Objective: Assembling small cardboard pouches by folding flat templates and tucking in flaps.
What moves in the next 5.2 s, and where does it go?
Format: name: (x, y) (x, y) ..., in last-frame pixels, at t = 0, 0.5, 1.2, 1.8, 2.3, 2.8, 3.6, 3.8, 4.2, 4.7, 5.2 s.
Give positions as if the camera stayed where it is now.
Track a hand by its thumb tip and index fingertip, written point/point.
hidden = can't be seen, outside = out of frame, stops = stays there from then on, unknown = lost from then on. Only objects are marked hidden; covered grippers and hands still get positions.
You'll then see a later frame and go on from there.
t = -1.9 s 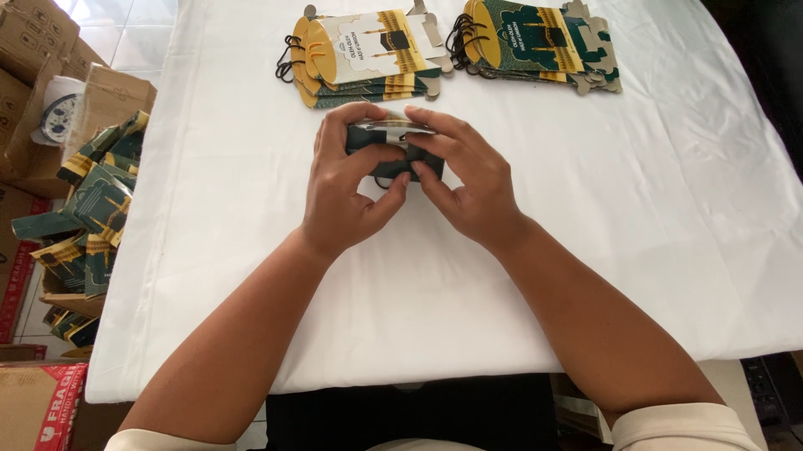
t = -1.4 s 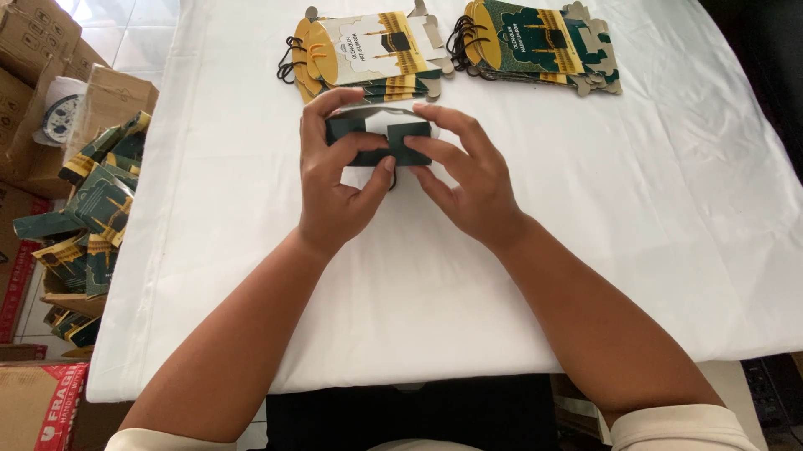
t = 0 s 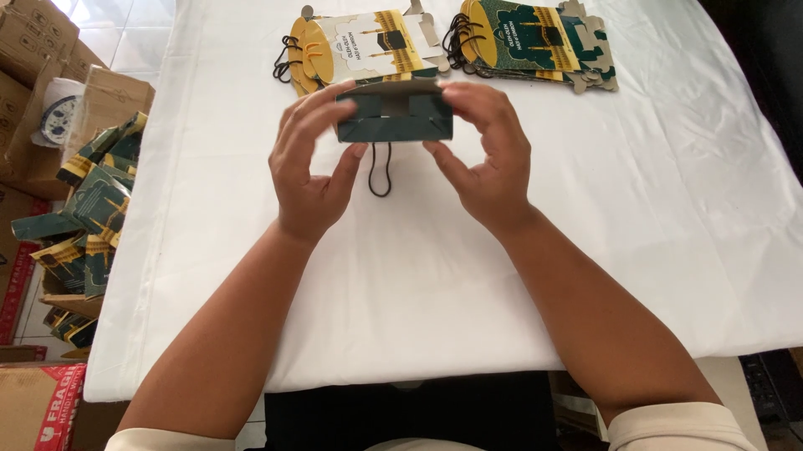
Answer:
green and gold cardboard pouch: (394, 115) (395, 120) (412, 147) (409, 147) (399, 132) (400, 154) (404, 157) (407, 156) (406, 100) (407, 120) (412, 138)
left hand: (359, 140)/(351, 108) (409, 184)/(378, 106) (430, 205)/(403, 155) (430, 208)/(399, 154) (410, 174)/(391, 131) (399, 185)/(361, 135) (405, 183)/(383, 136) (407, 176)/(385, 131) (371, 141)/(331, 111) (383, 149)/(315, 74) (414, 183)/(381, 114)
right hand: (430, 136)/(447, 94) (402, 188)/(411, 126) (418, 159)/(436, 131) (416, 157)/(428, 128) (390, 187)/(432, 103) (418, 168)/(426, 111) (422, 176)/(417, 131) (424, 175)/(420, 131) (435, 127)/(513, 56) (444, 126)/(456, 86) (435, 180)/(425, 157)

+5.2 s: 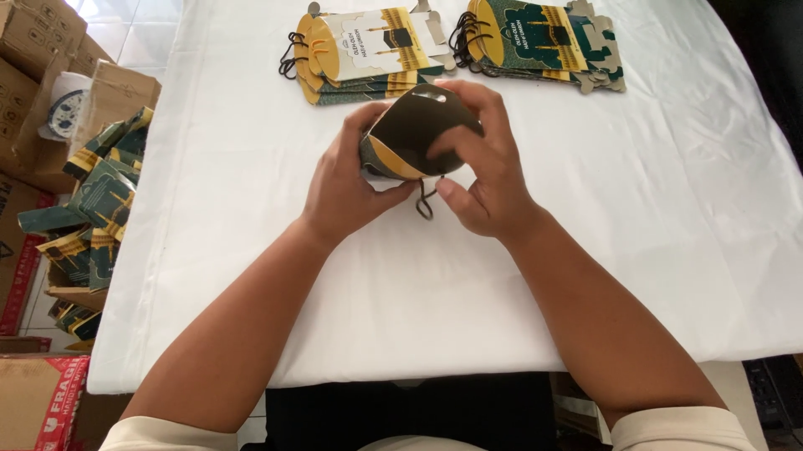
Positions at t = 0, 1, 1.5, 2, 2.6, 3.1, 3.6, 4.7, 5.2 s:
green and gold cardboard pouch: (417, 135) (415, 148) (403, 129) (402, 130) (402, 136) (399, 136) (399, 137) (400, 152) (398, 151)
left hand: (418, 181)/(386, 112) (414, 186)/(389, 114) (416, 172)/(372, 105) (402, 160)/(382, 107) (380, 143)/(380, 122) (376, 136)/(362, 124) (376, 140)/(360, 131) (373, 141)/(369, 143) (391, 146)/(398, 115)
right hand: (439, 178)/(430, 154) (454, 165)/(439, 142) (450, 143)/(452, 113) (437, 138)/(437, 99) (429, 140)/(420, 118) (434, 135)/(435, 111) (435, 134)/(436, 109) (432, 139)/(438, 135) (413, 149)/(401, 113)

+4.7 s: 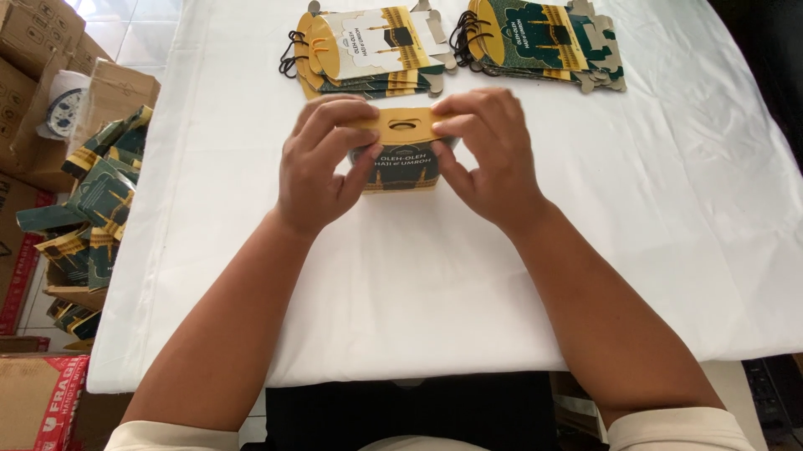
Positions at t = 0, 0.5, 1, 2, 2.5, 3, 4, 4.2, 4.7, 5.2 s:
green and gold cardboard pouch: (401, 150) (400, 150) (401, 146) (63, 133) (25, 265) hidden hidden hidden hidden hidden
green and gold cardboard pouch: (542, 35) (542, 35) (542, 35) (542, 35) (542, 35) (542, 35) (565, 50) (497, 51) (363, 97) (418, 136)
left hand: (375, 139)/(371, 141) (393, 144)/(400, 113) (384, 132)/(373, 135) (9, 175)/(6, 155) outside (359, 119)/(346, 92) (405, 159)/(399, 134) (369, 122)/(364, 105) (335, 111)/(317, 93) (377, 142)/(374, 132)
right hand: (434, 138)/(440, 133) (415, 148)/(403, 112) (440, 131)/(439, 108) (414, 169)/(425, 93) (414, 174)/(414, 116) (452, 135)/(455, 110) (585, 63)/(571, 52) (520, 79)/(517, 65) (420, 147)/(430, 117) (436, 138)/(447, 117)

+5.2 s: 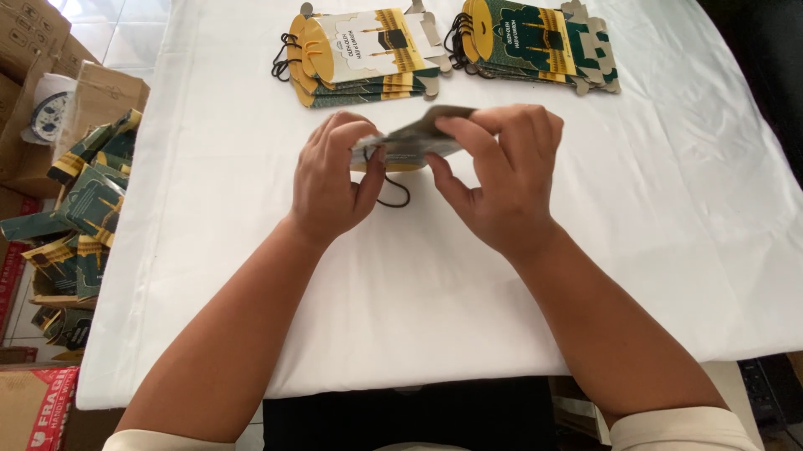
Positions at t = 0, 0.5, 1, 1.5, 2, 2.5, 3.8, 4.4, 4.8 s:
green and gold cardboard pouch: (414, 140) (435, 130) (436, 128) (432, 128) (426, 131) (415, 129) (426, 126) (424, 131) (451, 125)
left hand: (374, 148)/(372, 138) (439, 179)/(369, 100) (407, 139)/(400, 95) (440, 177)/(380, 91) (394, 159)/(389, 129) (377, 147)/(368, 133) (428, 178)/(423, 137) (408, 208)/(401, 131) (423, 190)/(405, 148)
right hand: (435, 144)/(447, 123) (449, 138)/(460, 147) (433, 165)/(458, 151) (423, 162)/(439, 119) (429, 138)/(416, 132) (443, 140)/(441, 119) (439, 164)/(422, 142) (432, 178)/(443, 150) (425, 173)/(441, 153)

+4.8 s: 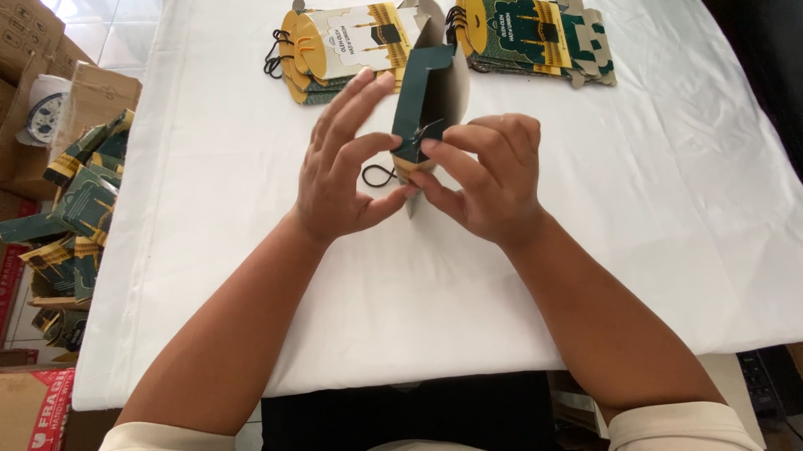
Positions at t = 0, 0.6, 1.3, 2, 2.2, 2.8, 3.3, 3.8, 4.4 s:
green and gold cardboard pouch: (424, 113) (419, 111) (422, 112) (407, 113) (419, 112) (411, 116) (409, 127) (410, 126) (402, 110)
left hand: (414, 185)/(395, 143) (411, 180)/(403, 150) (413, 181)/(411, 152) (375, 140)/(343, 89) (400, 157)/(381, 114) (411, 176)/(406, 121) (400, 183)/(405, 146) (407, 176)/(402, 147) (399, 154)/(375, 130)
right hand: (416, 167)/(431, 146) (421, 155)/(423, 131) (400, 186)/(446, 132) (462, 110)/(458, 82) (447, 118)/(465, 69) (423, 164)/(419, 122) (418, 186)/(415, 132) (419, 171)/(435, 124) (443, 196)/(429, 137)

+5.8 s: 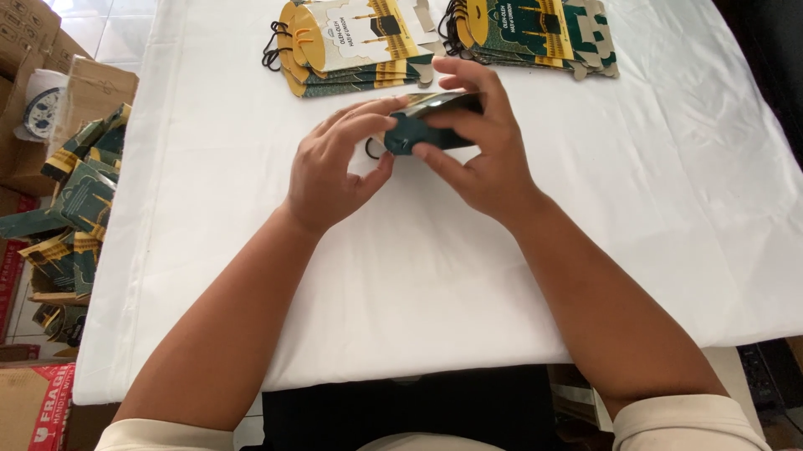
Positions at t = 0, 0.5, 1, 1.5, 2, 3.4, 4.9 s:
green and gold cardboard pouch: (429, 124) (426, 133) (426, 129) (421, 134) (404, 131) (401, 138) (396, 103)
left hand: (391, 144)/(390, 123) (416, 164)/(372, 153) (411, 162)/(374, 152) (422, 175)/(399, 130) (397, 146)/(408, 122) (415, 136)/(411, 141) (362, 129)/(350, 97)
right hand: (414, 145)/(417, 127) (428, 130)/(431, 129) (424, 144)/(433, 148) (422, 149)/(430, 148) (445, 130)/(417, 108) (428, 141)/(427, 129) (429, 130)/(443, 105)

